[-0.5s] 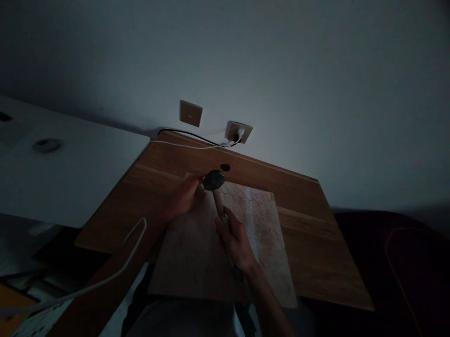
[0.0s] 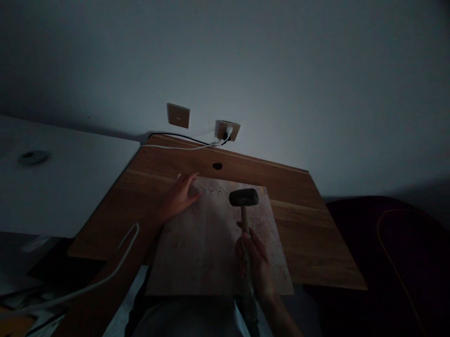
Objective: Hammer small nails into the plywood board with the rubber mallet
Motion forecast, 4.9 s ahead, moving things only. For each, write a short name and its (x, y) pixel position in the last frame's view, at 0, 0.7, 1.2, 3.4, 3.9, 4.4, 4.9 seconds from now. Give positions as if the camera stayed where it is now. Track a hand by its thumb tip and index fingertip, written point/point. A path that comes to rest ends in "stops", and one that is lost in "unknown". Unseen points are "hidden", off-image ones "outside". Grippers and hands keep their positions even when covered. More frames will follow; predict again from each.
rubber mallet with black head: (245, 234) (236, 238) (314, 243) stops
square plywood board: (219, 231) (219, 231) (223, 231) (295, 230) stops
wooden sliding keyboard tray: hidden hidden hidden (202, 265) (202, 270) (194, 295) (192, 303)
left hand: (197, 192)/(198, 174) (195, 188)/(198, 180) (176, 251)/(176, 232) (131, 258)/(134, 250) (126, 260)/(131, 255) (106, 302)/(112, 285) (110, 308)/(111, 295)
right hand: (242, 231)/(236, 224) (244, 266)/(234, 247) (246, 296)/(247, 273) (267, 266)/(263, 257) (266, 275)/(265, 279) (277, 325)/(272, 326) (195, 314)/(191, 282)

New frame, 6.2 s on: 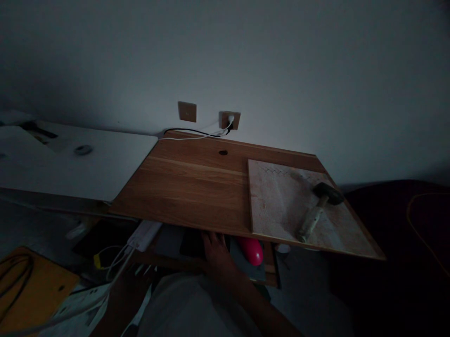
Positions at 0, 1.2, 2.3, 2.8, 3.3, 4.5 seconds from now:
wooden sliding keyboard tray: (203, 254) (203, 254) (217, 232) (206, 232) hidden hidden
right hand: (199, 260)/(196, 231) (207, 260)/(208, 232) (287, 259)/(286, 255) (292, 259)/(290, 258) (269, 262)/(264, 256) (270, 259)/(266, 253)

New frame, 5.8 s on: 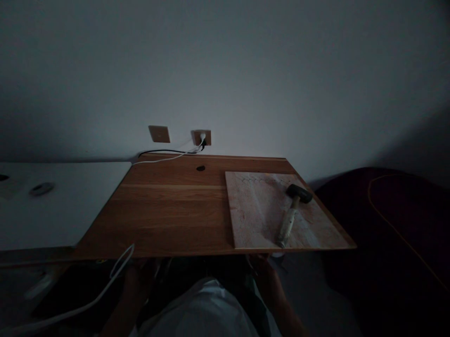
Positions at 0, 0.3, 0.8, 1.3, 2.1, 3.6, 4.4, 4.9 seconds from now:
rubber mallet with black head: (292, 212) (292, 212) (292, 212) (292, 212) (291, 214) (240, 242) (240, 238) (240, 238)
square plywood board: (277, 207) (277, 207) (277, 207) (277, 207) (274, 208) (208, 231) (205, 234) (205, 234)
left hand: (151, 253)/(149, 250) (144, 254)/(143, 246) (141, 264)/(144, 250) (140, 279)/(142, 273) (268, 233)/(265, 214) (183, 268)/(191, 238) (193, 185)/(195, 186) (188, 190)/(189, 189)
right hand: (250, 258)/(247, 257) (249, 267)/(245, 263) (249, 257)/(248, 253) (258, 267)/(256, 266) (279, 233)/(275, 223) (242, 274)/(232, 256) (228, 183)/(236, 189) (228, 188)/(237, 192)

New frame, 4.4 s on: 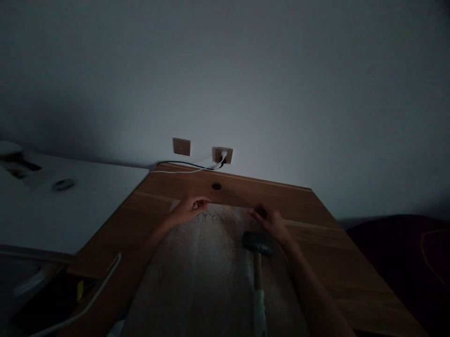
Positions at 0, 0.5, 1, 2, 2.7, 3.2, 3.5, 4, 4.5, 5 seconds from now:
left hand: (208, 206)/(210, 206) (201, 210)/(202, 208) (192, 219)/(194, 212) (203, 218)/(203, 213) (210, 216)/(208, 214) (207, 218)/(212, 217) (211, 216)/(211, 217) (214, 220)/(218, 215) (215, 218)/(213, 221) (218, 216)/(213, 220)
right hand: (248, 210)/(256, 219) (247, 216)/(255, 222) (248, 218)/(255, 225) (252, 214)/(250, 220) (239, 217)/(245, 223) (237, 220)/(239, 223) (231, 219)/(237, 225) (233, 217)/(233, 222) (224, 219)/(226, 219) (226, 216)/(224, 220)

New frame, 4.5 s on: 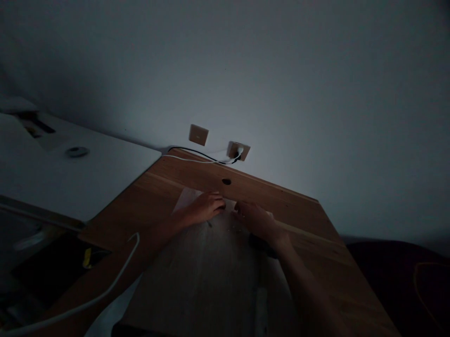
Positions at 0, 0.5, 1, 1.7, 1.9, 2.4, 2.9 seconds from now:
rubber mallet with black head: (262, 284) (262, 284) (262, 284) (262, 284) (259, 282) (269, 289) (233, 269)
square plywood board: (218, 258) (218, 258) (218, 258) (218, 258) (218, 258) (218, 255) (206, 240)
left hand: (224, 211)/(222, 213) (228, 209)/(222, 212) (224, 208)/(222, 208) (216, 214)/(217, 213) (204, 220)/(209, 221) (194, 277)/(201, 251) (186, 255)/(186, 237)
right hand: (234, 213)/(235, 213) (236, 210)/(232, 214) (254, 216)/(249, 213) (265, 291)/(263, 296) (259, 287)/(258, 289) (268, 292)/(262, 293) (229, 265)/(232, 268)

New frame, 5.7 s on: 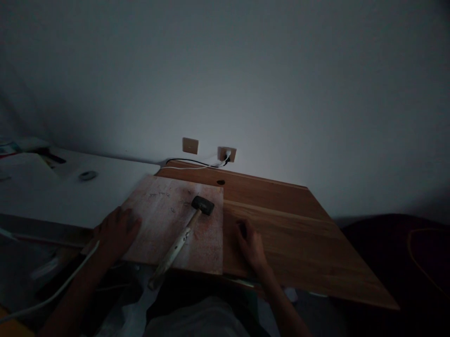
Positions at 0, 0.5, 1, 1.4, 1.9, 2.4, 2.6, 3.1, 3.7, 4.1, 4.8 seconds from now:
rubber mallet with black head: (185, 234) (185, 234) (185, 234) (185, 234) (256, 270) (267, 263) (273, 266) (278, 270) (280, 269) (278, 266) (275, 266)
square plywood board: (176, 221) (177, 220) (207, 236) (221, 252) stops
small metal nail: hidden hidden hidden (217, 215) (217, 216) (227, 163) (239, 209) (244, 215) (252, 221) (254, 213) (253, 212)
right hand: (237, 227)/(235, 226) (223, 230)/(221, 222) (261, 244)/(255, 235) (291, 273)/(285, 263) (254, 274)/(246, 267) (275, 272)/(263, 261) (282, 270)/(262, 274) (280, 280)/(267, 267) (271, 279)/(271, 265) (274, 278)/(274, 259) (275, 278)/(275, 259)

